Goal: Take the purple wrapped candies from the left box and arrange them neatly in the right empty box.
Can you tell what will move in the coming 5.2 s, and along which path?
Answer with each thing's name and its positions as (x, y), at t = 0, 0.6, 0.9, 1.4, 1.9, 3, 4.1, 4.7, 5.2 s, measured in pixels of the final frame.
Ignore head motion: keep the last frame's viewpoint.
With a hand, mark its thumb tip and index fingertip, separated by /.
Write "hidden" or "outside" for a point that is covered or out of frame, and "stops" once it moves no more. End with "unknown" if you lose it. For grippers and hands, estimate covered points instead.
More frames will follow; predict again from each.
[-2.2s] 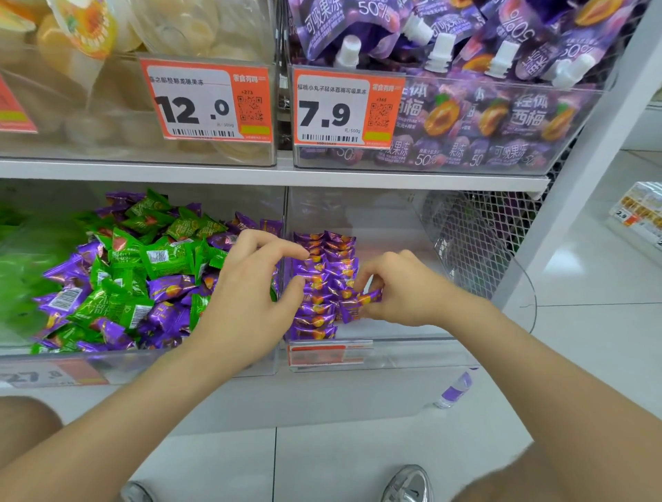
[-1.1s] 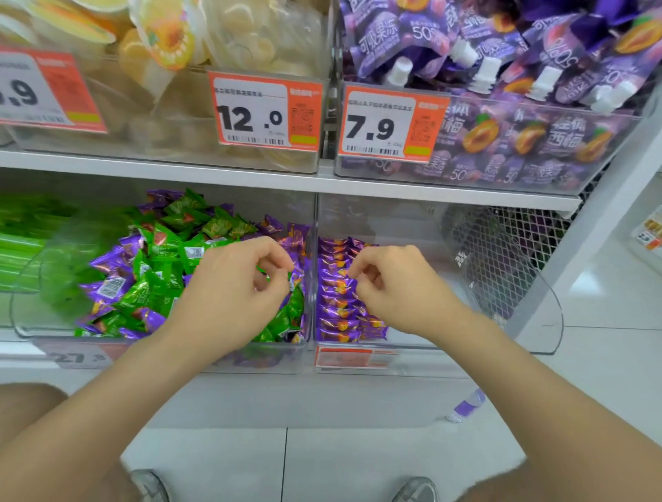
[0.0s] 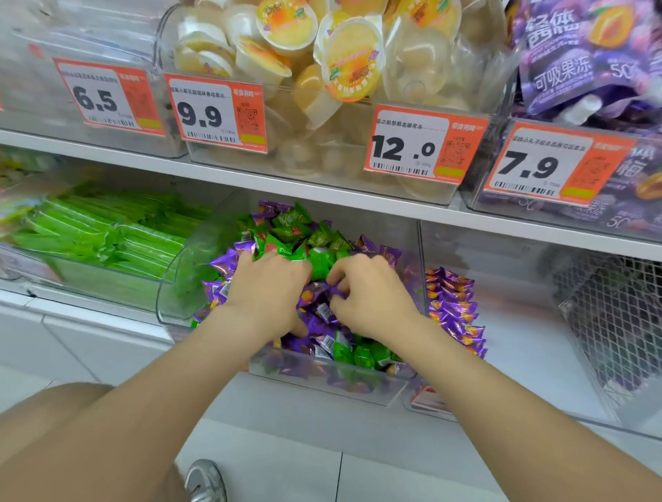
purple wrapped candy: (337, 289) (371, 274) (398, 270) (422, 293) (447, 292) (502, 370) (490, 386) (496, 391) (496, 391)
purple wrapped candy: (308, 295) (329, 298) (350, 260) (380, 288) (400, 276) (468, 319) (480, 331) (496, 343) (509, 305)
left hand: (306, 332)/(295, 289) (320, 312)/(312, 292) (357, 285)/(340, 279) (388, 302)/(378, 298) (396, 286)/(411, 280) (475, 326)/(475, 310) (487, 335)/(490, 319) (484, 346)/(505, 319) (454, 318)/(467, 300)
right hand: (336, 296)/(329, 280) (393, 262)/(372, 240) (399, 284)/(390, 253) (409, 293)/(404, 281) (441, 285)/(442, 284) (505, 364)/(503, 364) (507, 388)/(488, 389) (507, 325)/(493, 329) (524, 302)/(516, 307)

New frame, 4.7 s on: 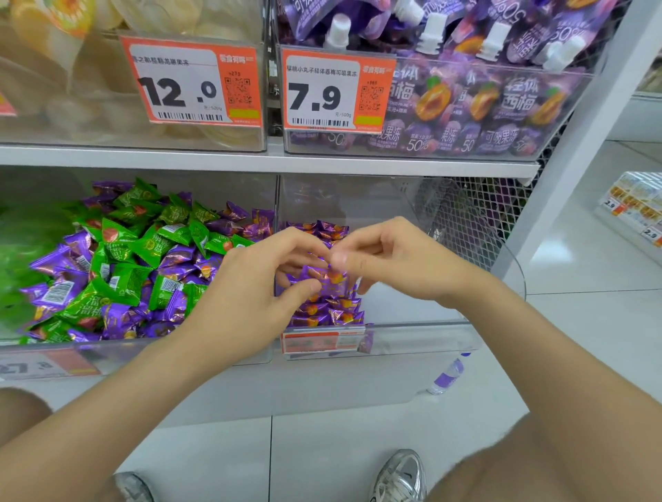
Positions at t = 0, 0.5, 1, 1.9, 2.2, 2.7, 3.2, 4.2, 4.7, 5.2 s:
purple wrapped candy: (328, 277) (372, 242) (356, 234) stops
purple wrapped candy: hidden hidden hidden hidden hidden hidden hidden (239, 265) (221, 250) (255, 224)
purple wrapped candy: hidden hidden hidden hidden hidden (256, 224) (261, 238) (206, 250) (164, 250) (193, 222)
left hand: (318, 283)/(329, 253) (305, 264)/(316, 244) (311, 247)/(316, 241) (224, 217)/(230, 210) (232, 219)/(225, 222) (272, 243)/(257, 215) (274, 267)/(266, 228) (220, 264)/(216, 246) (181, 259)/(195, 224) (211, 215)/(208, 217)
right hand: (337, 259)/(333, 265) (381, 236)/(379, 243) (363, 238)/(361, 235) (330, 217)/(323, 228) (287, 227)/(277, 232) (295, 217)/(283, 220) (294, 216)/(281, 216) (232, 277)/(223, 246) (227, 258)/(227, 259) (263, 201)/(242, 202)

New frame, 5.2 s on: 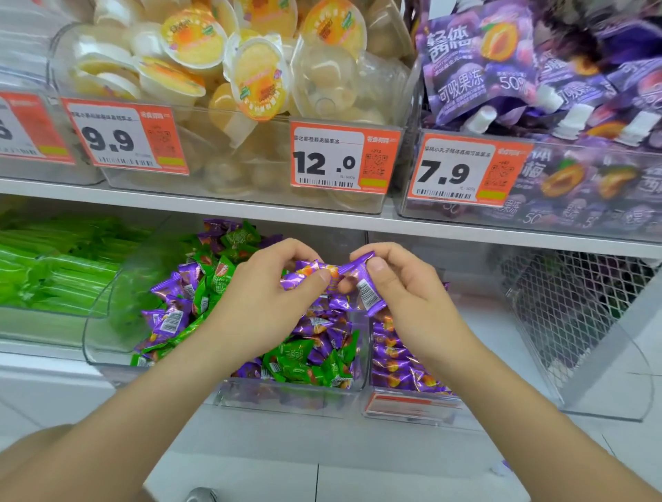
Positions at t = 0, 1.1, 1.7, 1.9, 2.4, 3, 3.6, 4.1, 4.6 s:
purple wrapped candy: (364, 282) (460, 286) (445, 293) (441, 295) (436, 290) hidden hidden hidden hidden
purple wrapped candy: (308, 274) (405, 290) (408, 294) (405, 293) (399, 293) (453, 284) (443, 299) stops
purple wrapped candy: hidden hidden hidden hidden hidden (408, 294) (406, 294) (409, 289) (437, 292)
left hand: (325, 269)/(321, 271) (423, 292)/(409, 279) (423, 295)/(410, 282) (424, 295)/(407, 282) (422, 293)/(405, 280) (422, 315)/(407, 292) (408, 304)/(415, 287) (399, 293)/(416, 275) (437, 310)/(428, 277)
right hand: (374, 261)/(353, 260) (455, 283)/(453, 284) (449, 301)/(449, 290) (450, 303)/(444, 295) (460, 292)/(451, 281) (460, 283)/(451, 277) (440, 305)/(441, 295) (440, 313)/(447, 294) (435, 299)/(424, 288)

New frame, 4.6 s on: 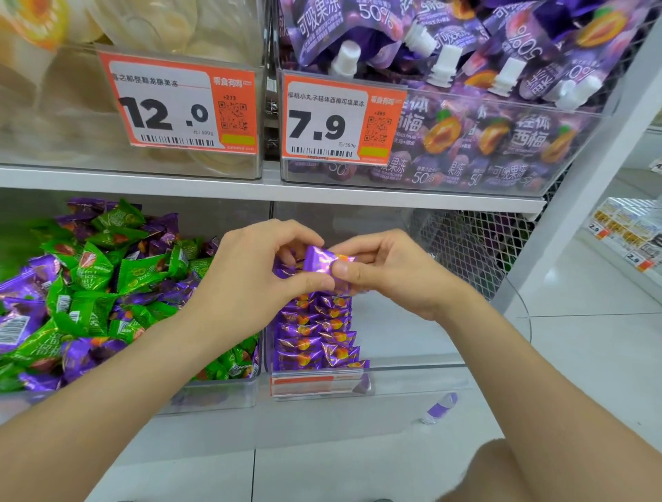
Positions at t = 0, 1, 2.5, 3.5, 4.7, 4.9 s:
purple wrapped candy: (326, 263) (353, 283) stops
purple wrapped candy: hidden hidden (228, 299) (284, 273) (371, 285) (364, 289)
purple wrapped candy: hidden hidden (185, 296) (229, 250) (328, 279) (324, 279)
left hand: (331, 282)/(323, 247) (296, 275)/(305, 271) (201, 306)/(207, 281) (263, 258)/(264, 232) (315, 287)/(336, 258) (311, 287)/(331, 257)
right hand: (335, 270)/(326, 260) (352, 290)/(350, 278) (213, 312)/(206, 270) (282, 240)/(285, 263) (373, 293)/(370, 284) (367, 296)/(361, 289)

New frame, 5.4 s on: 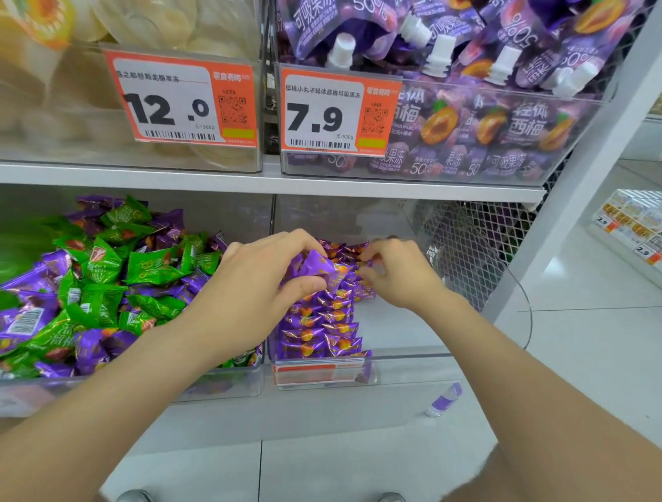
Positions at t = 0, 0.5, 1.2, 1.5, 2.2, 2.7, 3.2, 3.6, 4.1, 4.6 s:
purple wrapped candy: (317, 268) (373, 259) (368, 297) (360, 300) stops
purple wrapped candy: hidden (297, 264) (310, 275) (322, 275) (378, 306) (371, 313) (361, 313) stops
left hand: (325, 276)/(323, 258) (310, 275)/(305, 246) (320, 287)/(326, 266) (336, 295)/(332, 269) (313, 289)/(323, 281) (313, 291)/(322, 288) (305, 280)/(310, 281) (135, 250)/(136, 243) (137, 234)/(136, 207) (154, 304)/(190, 268)
right hand: (363, 268)/(364, 263) (376, 271)/(372, 260) (364, 310)/(365, 291) (347, 263)/(337, 269) (370, 314)/(375, 299) (379, 320)/(367, 308) (354, 287)/(348, 278) (218, 297)/(204, 288) (113, 314)/(146, 236) (180, 250)/(178, 231)

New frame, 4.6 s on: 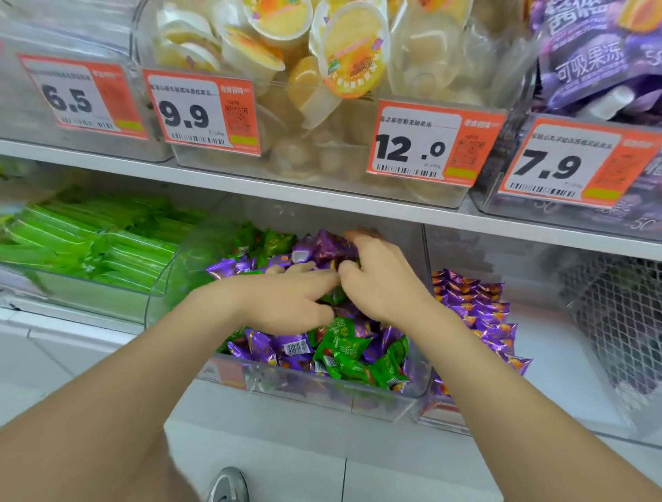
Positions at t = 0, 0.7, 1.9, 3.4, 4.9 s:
purple wrapped candy: (333, 247) (334, 251) (431, 279) (532, 373) (581, 402)
purple wrapped candy: hidden (317, 261) (392, 264) (508, 334) (562, 356)
purple wrapped candy: hidden hidden (389, 313) (484, 335) (508, 353)
left hand: (326, 312)/(350, 283) (325, 284)/(337, 248) (416, 281)/(405, 280) (530, 353)/(511, 324) (532, 348)/(525, 352)
right hand: (350, 267)/(343, 247) (325, 264)/(342, 226) (432, 284)/(417, 260) (528, 385)/(518, 369) (539, 358)/(527, 356)

